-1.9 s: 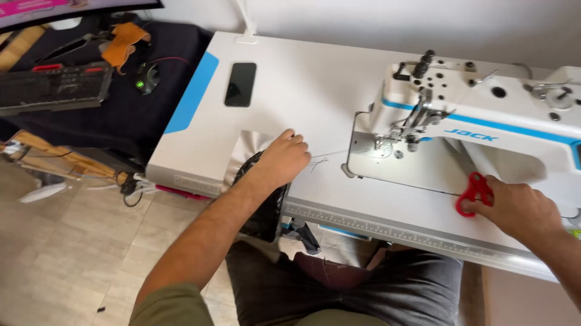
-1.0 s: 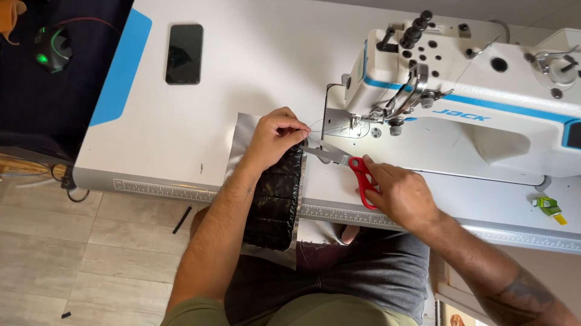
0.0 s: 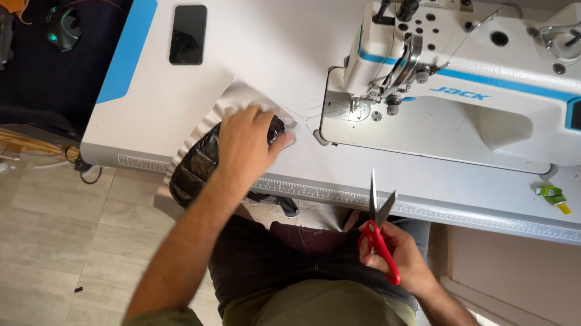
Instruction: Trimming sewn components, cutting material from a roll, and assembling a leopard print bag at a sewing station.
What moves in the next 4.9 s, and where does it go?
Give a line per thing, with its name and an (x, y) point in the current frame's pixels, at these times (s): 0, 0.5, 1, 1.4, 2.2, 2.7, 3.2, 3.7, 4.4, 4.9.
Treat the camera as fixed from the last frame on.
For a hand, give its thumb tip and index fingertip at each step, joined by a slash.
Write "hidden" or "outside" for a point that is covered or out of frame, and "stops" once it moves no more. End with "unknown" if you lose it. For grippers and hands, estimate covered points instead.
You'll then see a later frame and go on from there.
red-handled scissors: (375, 228) (353, 249) (337, 255) (324, 244) (330, 243) (335, 240) (336, 243) (339, 244) (343, 253) (344, 251)
black quilted fabric panel: (214, 154) (239, 171) (242, 194) (260, 199) (257, 205) (270, 210) stops
left hand: (299, 135)/(277, 110) (279, 213)/(288, 215) (259, 203)/(266, 203) (275, 214)/(262, 204) (280, 224)/(271, 214) (299, 227)/(284, 210) (301, 229)/(288, 213) (298, 229)/(288, 215) (296, 237)/(286, 222) (294, 240)/(284, 219)
right hand: (366, 262)/(361, 231) (338, 275)/(341, 255) (325, 280)/(330, 271) (309, 265)/(315, 261) (320, 261)/(323, 251) (323, 259)/(328, 254) (325, 259)/(330, 249) (331, 262)/(333, 251) (336, 274)/(337, 264) (340, 270)/(340, 260)

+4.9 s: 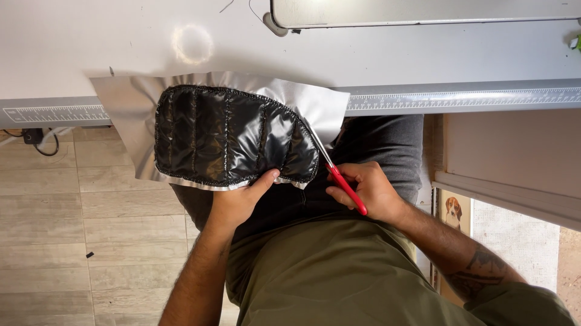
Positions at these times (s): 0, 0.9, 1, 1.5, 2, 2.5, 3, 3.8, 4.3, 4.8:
red-handled scissors: (333, 169) (332, 174) (329, 175) (325, 171) (325, 175) (326, 174) (327, 171) (328, 165) (331, 155) (329, 180)
black quilted fabric panel: (232, 137) (232, 135) (230, 134) (226, 126) (230, 127) (239, 132) (250, 139) (266, 139) (275, 152) (252, 145)
left hand: (270, 169)/(254, 146) (266, 185)/(261, 157) (262, 172)/(242, 145) (264, 158)/(237, 138) (261, 162)/(240, 144) (265, 165)/(248, 147) (273, 173)/(260, 155) (267, 151)/(247, 134) (276, 157)/(260, 147) (253, 155)/(233, 141)
right hand: (330, 190)/(329, 180) (329, 191)/(327, 181) (326, 193)/(324, 182) (323, 190)/(322, 181) (323, 195)/(322, 183) (323, 192)/(321, 183) (323, 187)/(322, 177) (319, 182)/(320, 171) (320, 169)/(323, 164) (322, 198)/(326, 192)

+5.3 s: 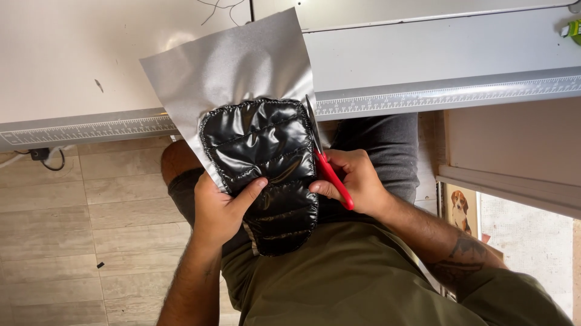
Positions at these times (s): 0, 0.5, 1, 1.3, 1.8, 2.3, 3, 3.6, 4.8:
red-handled scissors: (322, 159) (331, 165) (335, 169) (336, 170) (338, 181) (331, 180) (323, 181) (320, 133) (294, 182)
black quilted fabric panel: (264, 170) (257, 181) (258, 197) (257, 201) (248, 212) (243, 218) (228, 195) (244, 183) (197, 191)
left hand: (264, 175)/(249, 164) (252, 184)/(240, 164) (245, 203)/(244, 178) (244, 206)/(246, 182) (239, 209)/(242, 187) (244, 217)/(244, 203) (228, 201)/(227, 179) (217, 171)/(184, 136) (219, 214)/(195, 196)
right hand: (308, 186)/(317, 172) (318, 188)/(324, 174) (330, 193)/(330, 175) (332, 190)/(331, 174) (335, 199)/(334, 186) (328, 202)/(326, 183) (322, 200)/(320, 189) (291, 173)/(296, 151) (287, 212)/(309, 206)

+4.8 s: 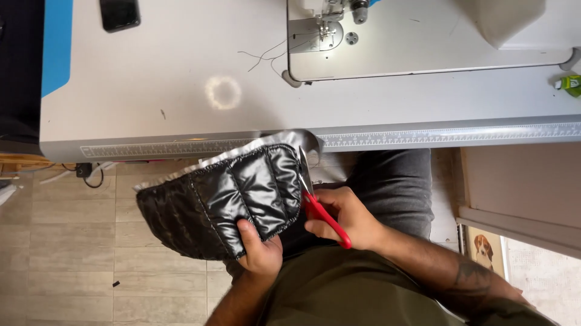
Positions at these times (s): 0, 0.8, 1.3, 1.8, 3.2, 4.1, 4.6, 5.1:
red-handled scissors: (310, 198) (320, 198) (322, 206) (322, 198) (322, 204) (327, 218) (327, 212) (329, 208)
black quilted fabric panel: (225, 201) (232, 205) (211, 201) (211, 211) (220, 192) (230, 181) (229, 153) (235, 152)
left hand: (242, 223)/(222, 206) (231, 226)/(211, 205) (228, 225)/(211, 213) (252, 233)/(234, 228) (241, 225)/(224, 201) (229, 209)/(211, 175) (251, 190)/(214, 157) (258, 198)/(222, 163)
right hand: (303, 224)/(323, 221) (310, 216)/(310, 205) (313, 229)/(315, 215) (312, 219)/(312, 205) (317, 225)/(318, 211) (326, 233)/(323, 224) (324, 230)/(322, 220) (323, 223)/(323, 215)

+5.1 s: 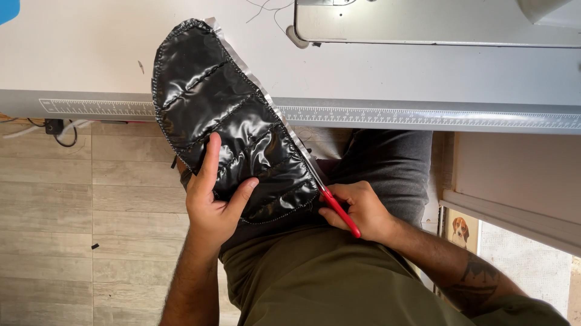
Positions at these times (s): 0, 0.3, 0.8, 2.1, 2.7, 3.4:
red-handled scissors: (327, 194) (328, 200) (331, 189) (335, 183) (337, 174) (344, 155)
black quilted fabric panel: (229, 127) (235, 128) (251, 137) (278, 155) (291, 164) (301, 174)
left hand: (253, 180)/(213, 139) (256, 182)/(217, 140) (267, 191)/(236, 148) (285, 205)/(268, 158) (288, 207)/(279, 161) (292, 217)/(287, 171)
right hand: (319, 209)/(320, 201) (323, 220)/(322, 209) (320, 208)/(324, 201) (322, 204)/(327, 196) (322, 192)/(332, 191) (327, 173)/(350, 180)

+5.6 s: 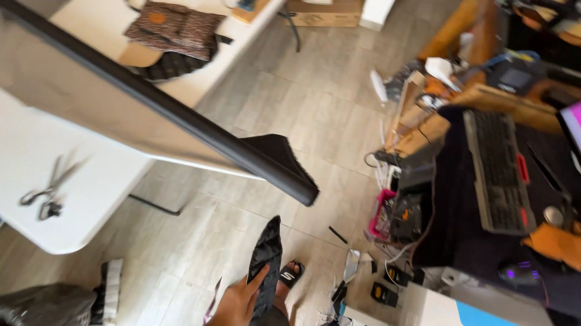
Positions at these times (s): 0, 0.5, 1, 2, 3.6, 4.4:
black quilted fabric panel: (266, 263) (280, 208) (384, 103) outside hidden hidden
left hand: (259, 289)/(266, 264) (275, 232)/(273, 205) (371, 149)/(388, 103) (282, 49)/(288, 46) (387, 163)/(384, 163) outside

